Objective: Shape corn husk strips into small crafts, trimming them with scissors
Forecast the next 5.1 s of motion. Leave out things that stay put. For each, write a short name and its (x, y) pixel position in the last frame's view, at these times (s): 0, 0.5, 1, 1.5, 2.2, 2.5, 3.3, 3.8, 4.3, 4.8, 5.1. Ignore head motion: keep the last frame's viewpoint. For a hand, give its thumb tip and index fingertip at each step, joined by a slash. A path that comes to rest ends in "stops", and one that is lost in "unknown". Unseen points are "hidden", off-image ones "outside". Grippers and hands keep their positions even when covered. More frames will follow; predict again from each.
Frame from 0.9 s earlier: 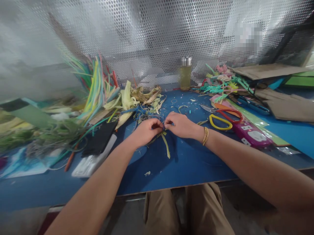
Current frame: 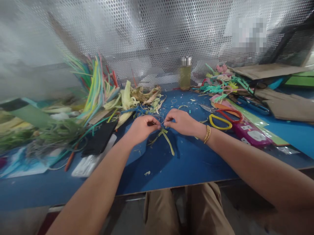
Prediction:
knotted corn husk strip craft: (163, 132) (161, 132) (160, 129) (161, 128) (163, 124) (161, 118) (161, 117) (162, 119) (160, 121) (158, 120) (156, 120)
scissors with yellow and red handles: (218, 116) (218, 116) (218, 116) (218, 116) (218, 116) (218, 116) (218, 116) (218, 116) (218, 116) (215, 115) (219, 109)
left hand: (161, 127)/(160, 128) (158, 130)/(157, 131) (157, 123)/(154, 124) (155, 122)/(155, 123) (159, 118)/(158, 119) (140, 106)/(138, 104) (160, 116)/(158, 117) (164, 119)/(162, 119) (164, 120)/(160, 121) (161, 118)/(158, 120) (160, 118)/(157, 120)
right hand: (166, 123)/(167, 125) (169, 117)/(171, 120) (163, 122)/(167, 126) (167, 117)/(169, 121) (164, 123)/(165, 120) (165, 116)/(167, 118) (164, 115)/(165, 115) (164, 117)/(166, 118) (163, 118)/(163, 115) (221, 119)/(219, 115) (223, 113)/(223, 101)

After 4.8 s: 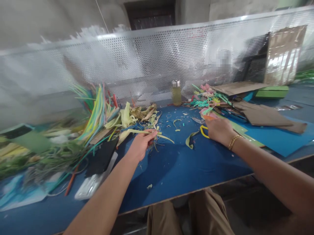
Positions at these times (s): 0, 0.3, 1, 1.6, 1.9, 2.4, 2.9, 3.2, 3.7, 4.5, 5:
knotted corn husk strip craft: (156, 134) (154, 135) (148, 132) (151, 134) (150, 134) (151, 134) (152, 132) (152, 132) (152, 133) (152, 133) (150, 130)
scissors with yellow and red handles: (205, 126) (206, 120) (177, 134) (175, 137) (174, 137) (175, 136) (176, 135) (176, 135) (176, 135) (176, 135) (178, 130)
left hand: (158, 133)/(156, 135) (158, 133)/(155, 135) (151, 130)/(148, 132) (154, 132)/(152, 133) (154, 132)/(152, 133) (154, 131)/(153, 133) (151, 128)/(153, 131) (154, 132)/(154, 132) (156, 133)/(154, 133) (155, 132)/(153, 133) (153, 130)/(151, 126)
right hand: (209, 129)/(207, 125) (210, 124)/(208, 114) (171, 139)/(170, 135) (170, 144)/(168, 140) (169, 144)/(168, 141) (170, 144)/(168, 142) (171, 142)/(170, 141) (171, 142)/(171, 141) (171, 142)/(171, 142) (171, 141)/(171, 141) (171, 134)/(172, 136)

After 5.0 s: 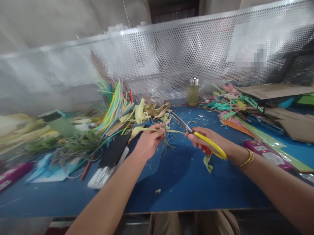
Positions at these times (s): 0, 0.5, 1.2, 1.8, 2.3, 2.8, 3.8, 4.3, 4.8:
scissors with yellow and red handles: (196, 134) (189, 144) (189, 137) (190, 135) (189, 135) (190, 135) (192, 132) stops
left hand: (168, 130)/(165, 125) (162, 127)/(159, 122) (165, 128)/(162, 124) (167, 131)/(165, 125) (166, 132)/(165, 126) (166, 133)/(165, 127) (162, 127)/(160, 123) stops
right hand: (188, 138)/(187, 139) (183, 150)/(184, 145) (184, 144)/(187, 135) (191, 140)/(189, 128) (188, 142)/(188, 130) (188, 143)/(189, 131) (192, 137)/(192, 125) stops

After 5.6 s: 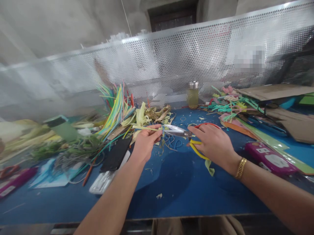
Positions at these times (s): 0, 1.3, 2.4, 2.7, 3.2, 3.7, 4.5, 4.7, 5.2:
knotted corn husk strip craft: (161, 130) (161, 130) (167, 138) (172, 139) (177, 143) (182, 139) (180, 139) (176, 137) (161, 130)
scissors with yellow and red handles: (191, 136) (191, 137) (202, 133) (195, 131) (190, 138) (196, 133) (192, 136) (194, 131) (192, 132)
left hand: (164, 131)/(162, 127) (164, 131)/(162, 126) (169, 134)/(169, 132) (173, 137)/(170, 129) (175, 136)/(172, 130) (154, 131)/(141, 117) (183, 142)/(181, 143) (176, 137)/(173, 138) (163, 130)/(160, 131)
right hand: (191, 142)/(190, 129) (191, 142)/(190, 133) (204, 136)/(203, 128) (187, 136)/(189, 125) (183, 144)/(184, 132) (187, 138)/(189, 129) (185, 141)/(186, 130) (189, 138)/(189, 126) (198, 136)/(190, 125)

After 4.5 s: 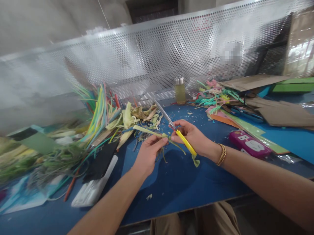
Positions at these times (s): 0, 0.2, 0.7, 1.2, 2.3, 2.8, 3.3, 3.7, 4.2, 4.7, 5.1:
knotted corn husk strip craft: (165, 137) (162, 135) (146, 129) (146, 129) (146, 129) (146, 128) (146, 128) (148, 128) (154, 131) (155, 133) (165, 139)
scissors with yellow and red handles: (178, 132) (179, 127) (178, 128) (179, 127) (178, 128) (178, 128) (179, 128) (180, 125) (191, 129) (196, 135) (210, 140)
left hand: (169, 139)/(167, 141) (161, 135)/(159, 137) (147, 129)/(145, 131) (149, 131)/(147, 131) (147, 131)/(145, 131) (148, 131)/(146, 131) (149, 131)/(147, 131) (149, 131)/(146, 131) (154, 133)/(152, 132) (159, 135)/(156, 133) (170, 142)/(167, 141)
right hand: (170, 138)/(171, 127) (174, 134)/(175, 122) (184, 132)/(175, 121) (185, 131)/(176, 121) (184, 132)/(176, 121) (185, 132)/(176, 121) (187, 131)/(177, 123) (184, 129)/(179, 120) (194, 131)/(193, 125) (198, 133)/(202, 134) (168, 146)/(169, 143)

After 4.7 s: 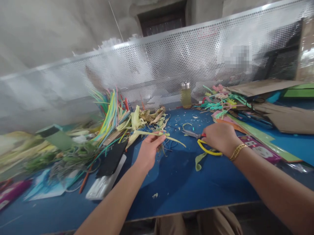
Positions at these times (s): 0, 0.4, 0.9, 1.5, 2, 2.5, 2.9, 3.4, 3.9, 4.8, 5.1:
knotted corn husk strip craft: (162, 135) (171, 141) (172, 164) (176, 147) (165, 139) (165, 142) (169, 145) (169, 146) (163, 144) (153, 141) (147, 142)
scissors with yellow and red handles: (202, 138) (215, 144) (215, 144) (215, 144) (215, 144) (215, 144) (215, 144) (215, 144) (207, 143) (201, 131) (173, 160)
left hand: (165, 137)/(163, 135) (177, 144)/(173, 143) (176, 161)/(173, 163) (184, 163)/(181, 157) (174, 152)/(169, 145) (170, 145)/(167, 143) (175, 147)/(171, 148) (176, 148)/(171, 147) (167, 143)/(163, 145) (157, 140)/(153, 142) (151, 139)/(148, 142)
right hand: (203, 136)/(207, 138) (174, 147)/(175, 145) (176, 168)/(181, 165) (181, 148)/(184, 148) (185, 139)/(183, 134) (184, 143)/(183, 141) (179, 147)/(179, 147) (179, 146)/(181, 146) (205, 139)/(207, 135) (196, 135)/(197, 129) (166, 162)/(173, 157)

